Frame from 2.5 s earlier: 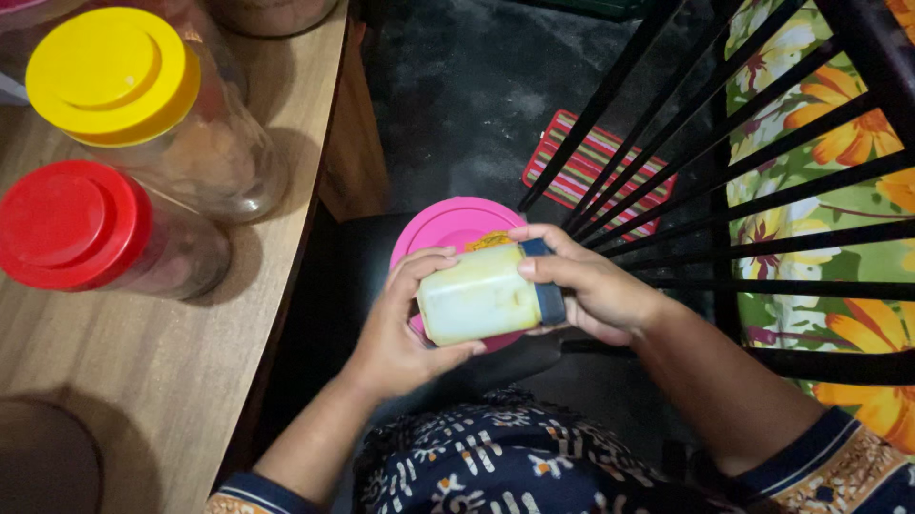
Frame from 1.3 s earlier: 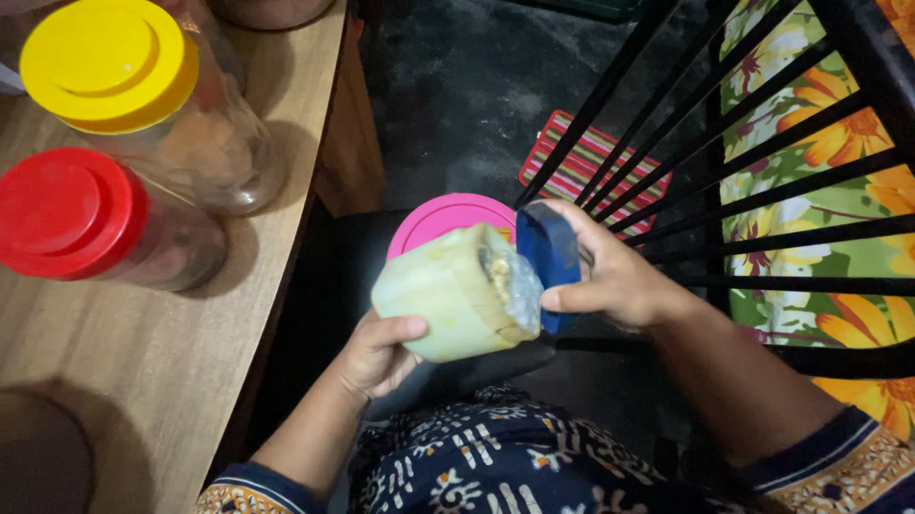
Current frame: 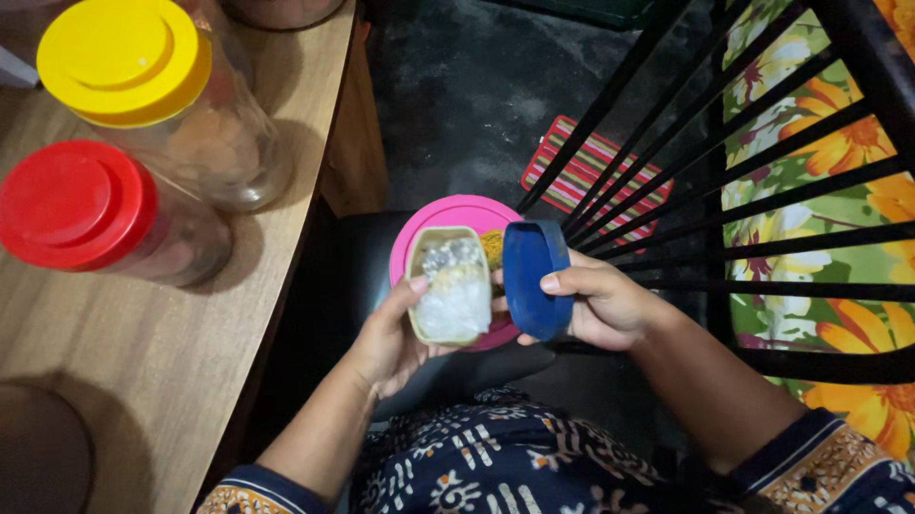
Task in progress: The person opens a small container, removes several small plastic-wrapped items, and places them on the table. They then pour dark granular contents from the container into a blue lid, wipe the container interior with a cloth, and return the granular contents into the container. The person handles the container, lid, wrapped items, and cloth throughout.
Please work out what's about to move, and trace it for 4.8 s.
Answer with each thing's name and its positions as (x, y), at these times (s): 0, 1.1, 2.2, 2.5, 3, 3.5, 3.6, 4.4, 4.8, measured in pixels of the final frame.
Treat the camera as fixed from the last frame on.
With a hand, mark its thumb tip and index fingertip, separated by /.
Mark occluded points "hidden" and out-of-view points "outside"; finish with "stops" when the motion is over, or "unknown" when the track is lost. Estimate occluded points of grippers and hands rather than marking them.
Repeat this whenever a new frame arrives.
small pale yellow plastic container: (449, 286) (460, 281) (501, 260) (522, 242) (504, 250) (500, 253) (500, 252) (490, 263) (482, 279)
blue plastic lid: (535, 277) (525, 286) (433, 267) (408, 262) (277, 262) (268, 265) (264, 266) (241, 270) (241, 270)
plastic packet of cream-colored seeds: (455, 297) (454, 301) (506, 273) (530, 244) (507, 243) (502, 244) (504, 244) (492, 267) (488, 294)
plastic packet of black-and-white seeds: (448, 257) (459, 242) (503, 224) (534, 203) (510, 209) (505, 212) (506, 208) (492, 225) (476, 251)
left hand: (421, 277)/(465, 264) (404, 263)/(468, 255) (403, 242)/(450, 248) (400, 289)/(374, 236) (273, 278)/(234, 238) (258, 285)/(245, 240) (277, 273)/(228, 242) (500, 353)/(441, 224) (499, 350)/(445, 220)
right hand: (548, 283)/(510, 251) (500, 279)/(490, 251) (495, 346)/(542, 187) (505, 315)/(571, 175) (493, 317)/(539, 182) (492, 318)/(537, 182) (492, 315)/(538, 184) (488, 337)/(523, 198) (519, 346)/(500, 222)

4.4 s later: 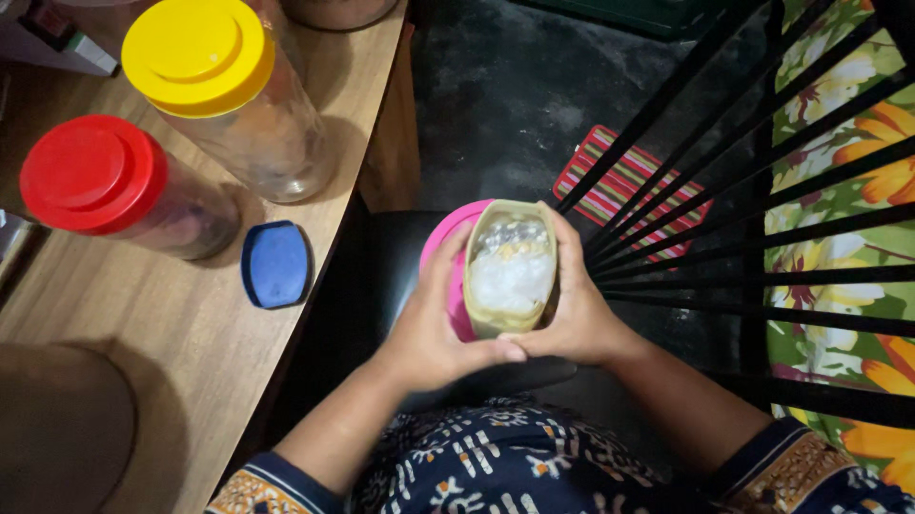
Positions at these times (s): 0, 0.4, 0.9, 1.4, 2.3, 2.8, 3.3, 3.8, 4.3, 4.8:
small pale yellow plastic container: (510, 270) (508, 286) (493, 293) (482, 297) (462, 291) (486, 262) (483, 258) (461, 257) stops
plastic packet of cream-colored seeds: (512, 274) (507, 300) (498, 307) (540, 287) (549, 292) (534, 271) (527, 262) (491, 270) (492, 289) (451, 272)
plastic packet of black-and-white seeds: (515, 233) (502, 257) (493, 267) (482, 280) (459, 281) (483, 255) (482, 251) (477, 253) stops
left hand: (516, 358)/(465, 229) (514, 355)/(469, 225) (505, 352)/(462, 237) (503, 356)/(449, 243) (483, 347)/(420, 249) (501, 325)/(442, 225) (501, 331)/(441, 221) (489, 276)/(484, 265) (460, 268)/(485, 270) (441, 295)/(437, 249)
right hand: (504, 342)/(547, 207) (534, 353)/(523, 230) (511, 335)/(504, 321) (590, 227)/(575, 219) (569, 286)/(555, 236) (557, 251)/(555, 231) (553, 237)/(549, 218) (529, 247)/(516, 224) (500, 319)/(490, 285) (506, 277)/(515, 267)

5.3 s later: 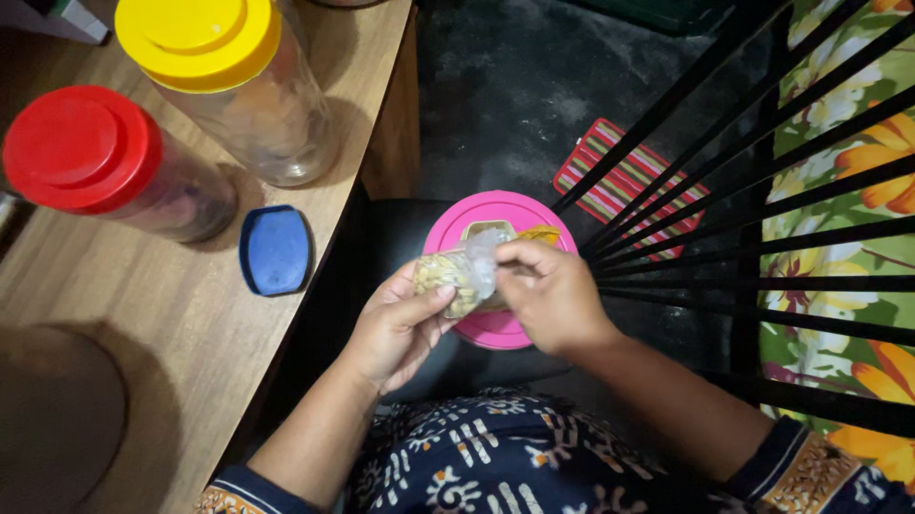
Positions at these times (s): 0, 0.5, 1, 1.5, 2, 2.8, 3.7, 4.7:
small pale yellow plastic container: (488, 250) (488, 250) (488, 250) (488, 250) (497, 274) stops
plastic packet of cream-colored seeds: (452, 278) (255, 238) (251, 236) (260, 233) stops
plastic packet of black-and-white seeds: (495, 256) (495, 256) (495, 256) (492, 265) (513, 271) (549, 260) (316, 271) (247, 294)
left hand: (449, 285)/(461, 255) (263, 225)/(248, 228) (267, 257)/(252, 239) (431, 284)/(435, 255) (499, 302)/(477, 231) (469, 284)/(474, 263) (315, 253)/(314, 251) (245, 277)/(201, 293)
right hand: (495, 275)/(485, 260) (485, 275)/(474, 245) (524, 259)/(513, 238) (503, 286)/(494, 251) (523, 266)/(515, 242) (548, 275)/(537, 239) (505, 276)/(503, 244) (519, 262)/(514, 245)

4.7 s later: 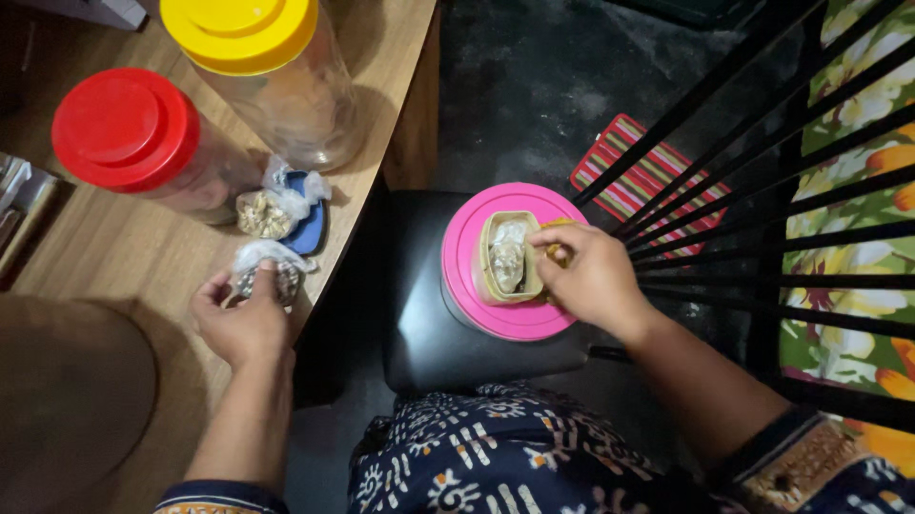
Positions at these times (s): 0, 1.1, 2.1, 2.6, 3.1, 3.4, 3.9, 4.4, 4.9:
plastic packet of grayish-brown spice: (506, 260) (514, 261) (526, 250) (545, 242) (532, 278) (519, 265) (251, 231) (218, 247) (228, 251)
left hand: (267, 263)/(225, 277) (477, 269)/(459, 234) (512, 266)/(515, 253) (504, 228)/(507, 235) (489, 260)/(495, 253) (490, 268)/(493, 248) (233, 244)/(211, 242) (196, 263)/(182, 261) (242, 259)/(217, 230)
right hand: (540, 257)/(535, 241) (533, 272)/(539, 243) (551, 240)/(537, 220) (578, 218)/(551, 230) (568, 292)/(555, 269) (549, 295)/(543, 283) (541, 266)/(531, 252) (539, 263)/(529, 248) (533, 274)/(525, 263)

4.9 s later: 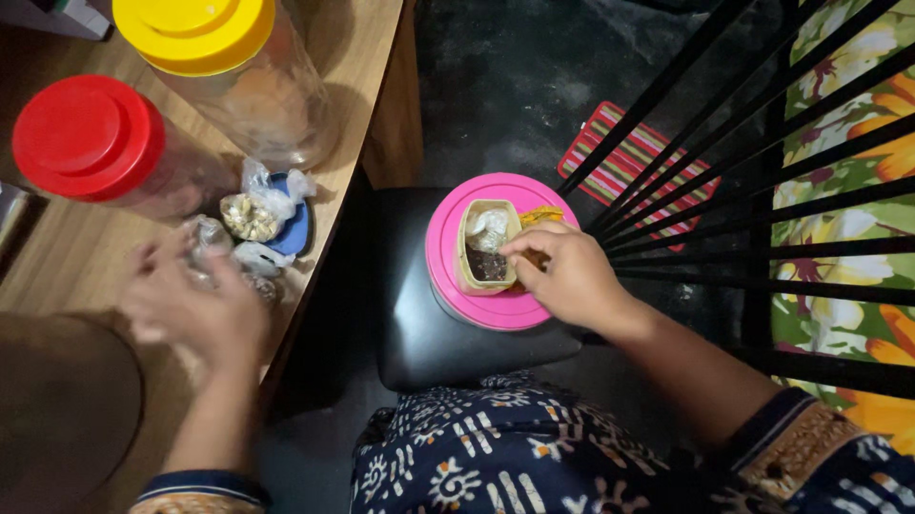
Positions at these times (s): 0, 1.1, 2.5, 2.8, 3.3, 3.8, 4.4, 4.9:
plastic packet of greenish seeds: (488, 230) (484, 233) (502, 251) (504, 249) (434, 254) (270, 246) (285, 228) (280, 235)
left hand: (222, 258)/(194, 231) (465, 297)/(478, 280) (511, 278)/(488, 246) (504, 278)/(488, 232) (439, 258)/(429, 234) (288, 237)/(251, 217) (309, 246)/(280, 220) (426, 249)/(408, 212)
right hand: (515, 261)/(507, 251) (493, 273)/(500, 255) (530, 254)/(515, 223) (524, 267)/(520, 231) (469, 261)/(451, 236) (465, 255)/(449, 234) (482, 231)/(475, 212) (524, 258)/(546, 233)

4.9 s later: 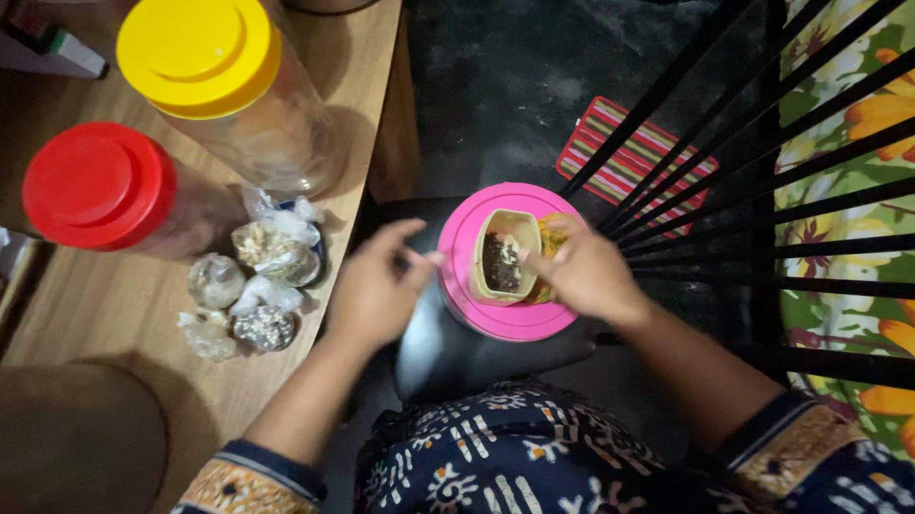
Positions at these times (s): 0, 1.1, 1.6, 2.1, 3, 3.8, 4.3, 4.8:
small pale yellow plastic container: (506, 257) (508, 258) (490, 252) (455, 249) (452, 241) (459, 264) (468, 254) (436, 257)
blue plastic lid: (305, 246) (305, 246) (305, 246) (305, 246) (305, 246) (283, 248) (287, 246) (266, 232)
plastic packet of cream-colored seeds: (266, 234) (266, 234) (266, 234) (266, 234) (266, 234) (266, 234) (254, 223) (227, 231)
plastic packet of grayish-brown spice: (214, 287) (214, 287) (214, 287) (214, 287) (178, 291) (142, 309) stops
plastic packet of greenish seeds: (290, 261) (290, 261) (290, 261) (275, 255) (226, 275) (185, 312) stops
left hand: (434, 261)/(412, 226) (472, 282)/(446, 238) (444, 269)/(470, 242) (296, 276)/(276, 241) (286, 282)/(246, 254) (314, 272)/(292, 243) (314, 261)/(271, 239) (270, 262)/(264, 267)
right hand: (530, 260)/(550, 232) (534, 276)/(532, 231) (514, 270)/(510, 223) (490, 258)/(486, 218) (490, 252)/(487, 203) (496, 288)/(490, 204) (498, 274)/(497, 203) (479, 270)/(476, 195)

